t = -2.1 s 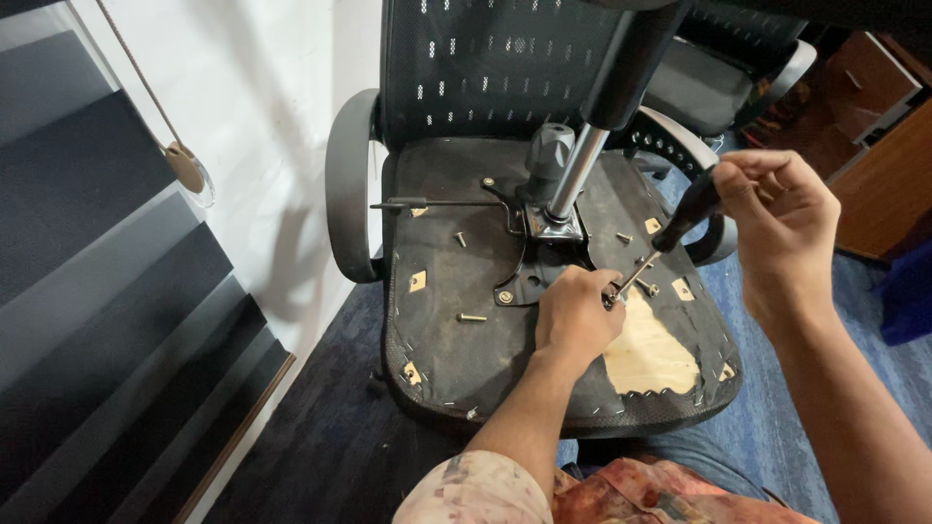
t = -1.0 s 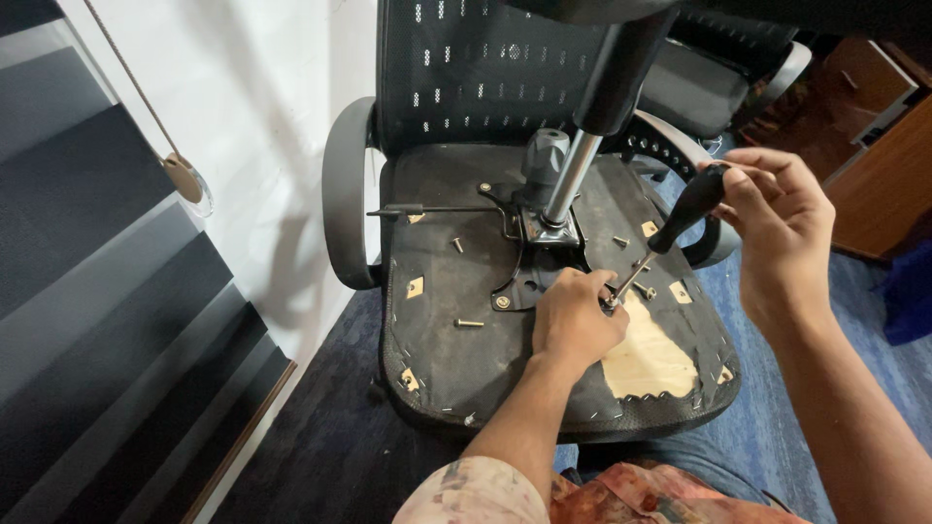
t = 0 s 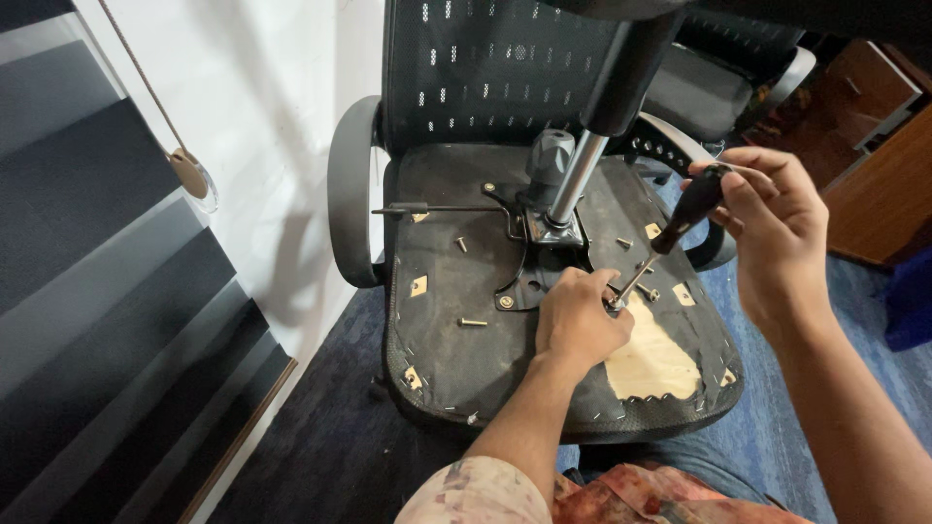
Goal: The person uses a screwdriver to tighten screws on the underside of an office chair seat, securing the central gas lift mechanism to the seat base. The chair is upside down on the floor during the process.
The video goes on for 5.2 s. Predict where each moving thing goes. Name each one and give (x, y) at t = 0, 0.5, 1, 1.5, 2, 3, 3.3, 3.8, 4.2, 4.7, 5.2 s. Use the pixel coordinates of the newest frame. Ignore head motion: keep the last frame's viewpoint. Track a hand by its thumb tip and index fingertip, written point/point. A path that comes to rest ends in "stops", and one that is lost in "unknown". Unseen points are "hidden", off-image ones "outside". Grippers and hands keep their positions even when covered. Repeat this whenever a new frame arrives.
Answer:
left hand: (625, 309)/(616, 274) (619, 306)/(617, 279) (626, 301)/(611, 299) stops
right hand: (736, 180)/(734, 166) (735, 177)/(735, 167) (726, 180)/(731, 161) (730, 180)/(738, 162) (726, 179)/(724, 160) (715, 175)/(721, 172) (722, 178)/(722, 169) (743, 179)/(727, 165) (710, 181)/(723, 177) stops

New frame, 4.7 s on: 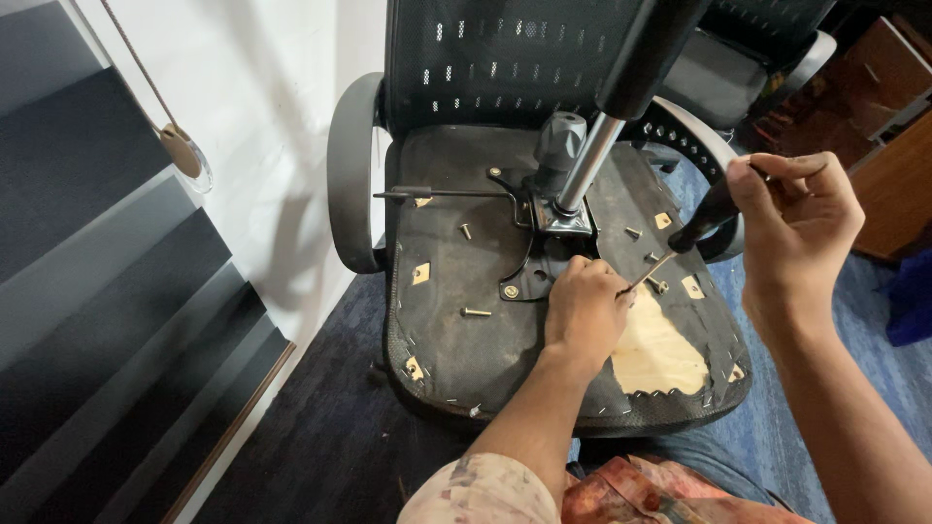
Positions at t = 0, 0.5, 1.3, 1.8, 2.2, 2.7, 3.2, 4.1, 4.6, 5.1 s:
right hand: (742, 166)/(759, 172) (740, 169)/(753, 168) (756, 179)/(758, 169) (748, 178)/(757, 172) (748, 169)/(752, 161) (737, 174)/(744, 169) (740, 189)/(745, 184) (739, 187)/(741, 178) (741, 192)/(755, 187) (718, 180)/(744, 172)

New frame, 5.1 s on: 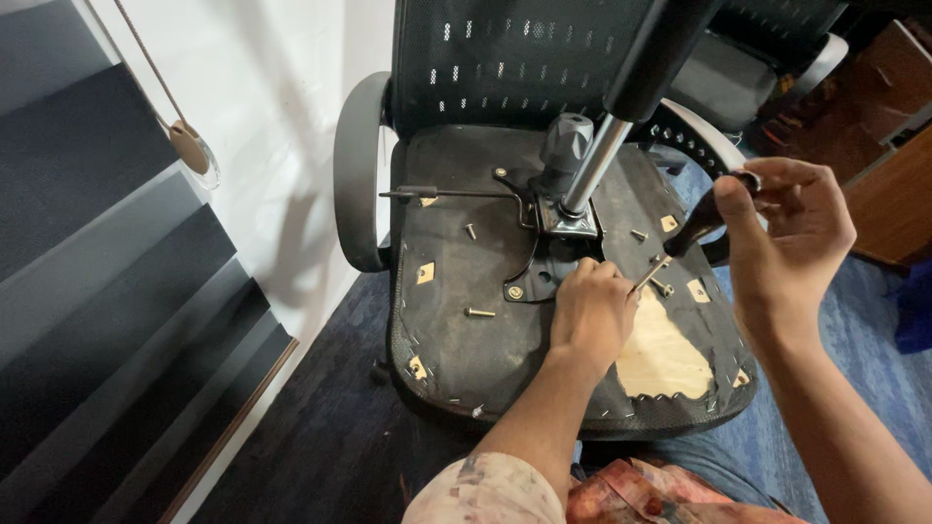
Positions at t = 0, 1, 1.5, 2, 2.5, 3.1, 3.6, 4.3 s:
left hand: (640, 296)/(628, 297) (623, 305)/(626, 301) (638, 298)/(621, 297) (626, 303)/(624, 301) (632, 297)/(628, 299) stops
right hand: (728, 185)/(754, 177) (727, 189)/(747, 171) (748, 193)/(753, 181) (735, 193)/(738, 185) (739, 187)/(747, 182) (721, 175)/(735, 181) (730, 181)/(749, 183) (739, 183)/(761, 189)

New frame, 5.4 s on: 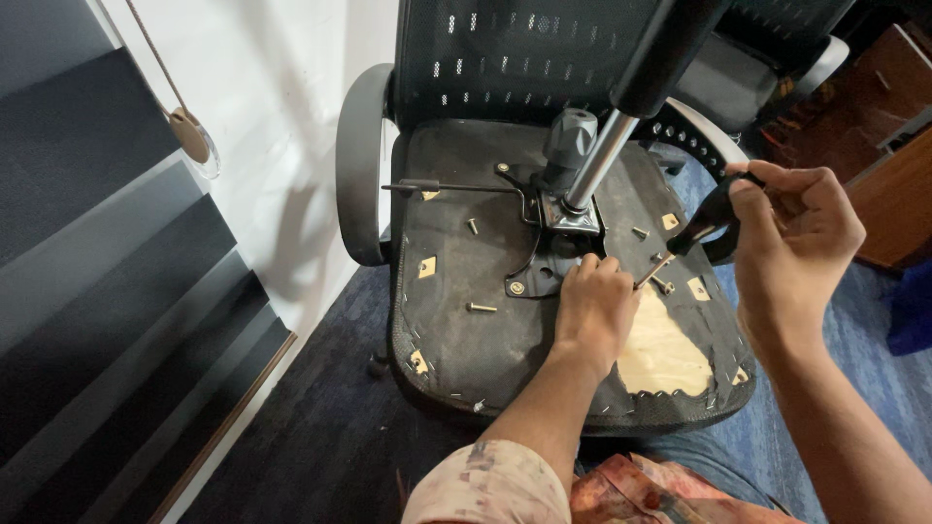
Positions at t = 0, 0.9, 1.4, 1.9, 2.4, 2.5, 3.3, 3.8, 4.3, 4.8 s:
right hand: (742, 179)/(753, 175) (748, 167)/(757, 174) (740, 168)/(750, 180) (745, 176)/(759, 181) (751, 175)/(763, 183) (747, 181)/(761, 185) (734, 174)/(754, 183) (741, 178)/(770, 187) (735, 174)/(754, 182) (744, 174)/(768, 179)

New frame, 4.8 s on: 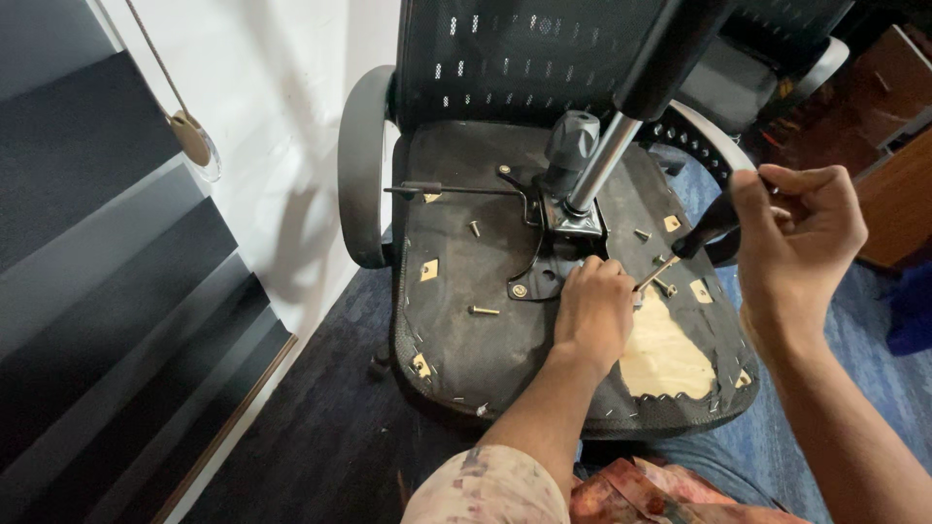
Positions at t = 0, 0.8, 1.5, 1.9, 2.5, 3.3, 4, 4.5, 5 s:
right hand: (744, 173)/(767, 179) (743, 172)/(752, 159) (747, 175)/(763, 169) (747, 185)/(756, 175) (740, 168)/(761, 165) (744, 178)/(761, 172) (738, 178)/(754, 169) stops

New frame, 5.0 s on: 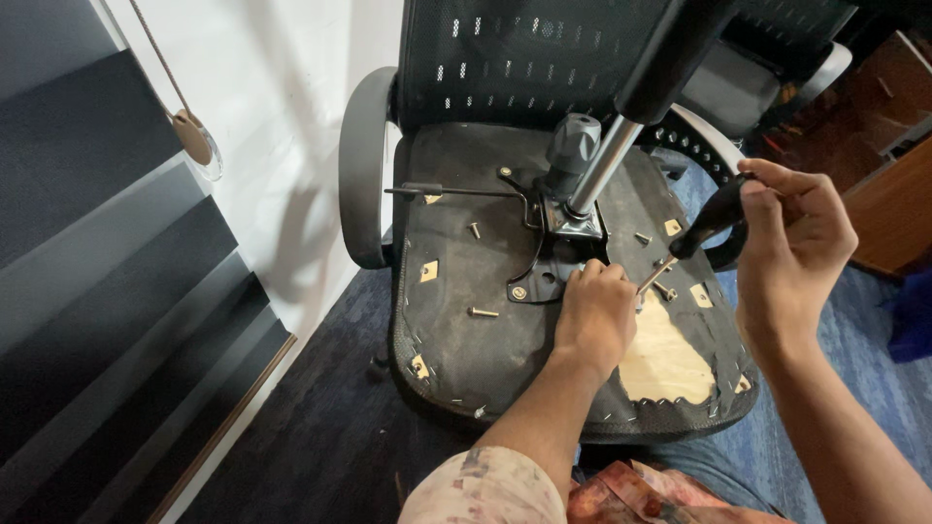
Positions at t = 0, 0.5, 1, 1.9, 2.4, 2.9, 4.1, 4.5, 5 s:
left hand: (635, 303)/(629, 301) (645, 301)/(632, 302) (629, 304)/(632, 307) (638, 305)/(625, 306) (645, 305)/(624, 306) (637, 305)/(627, 306) (637, 297)/(627, 300) (639, 299)/(622, 304) (640, 294)/(647, 272)
right hand: (755, 182)/(757, 175) (726, 189)/(747, 172) (728, 185)/(756, 165) (746, 185)/(773, 177) (736, 181)/(756, 183) (739, 177)/(753, 178) (752, 190)/(770, 177) stops

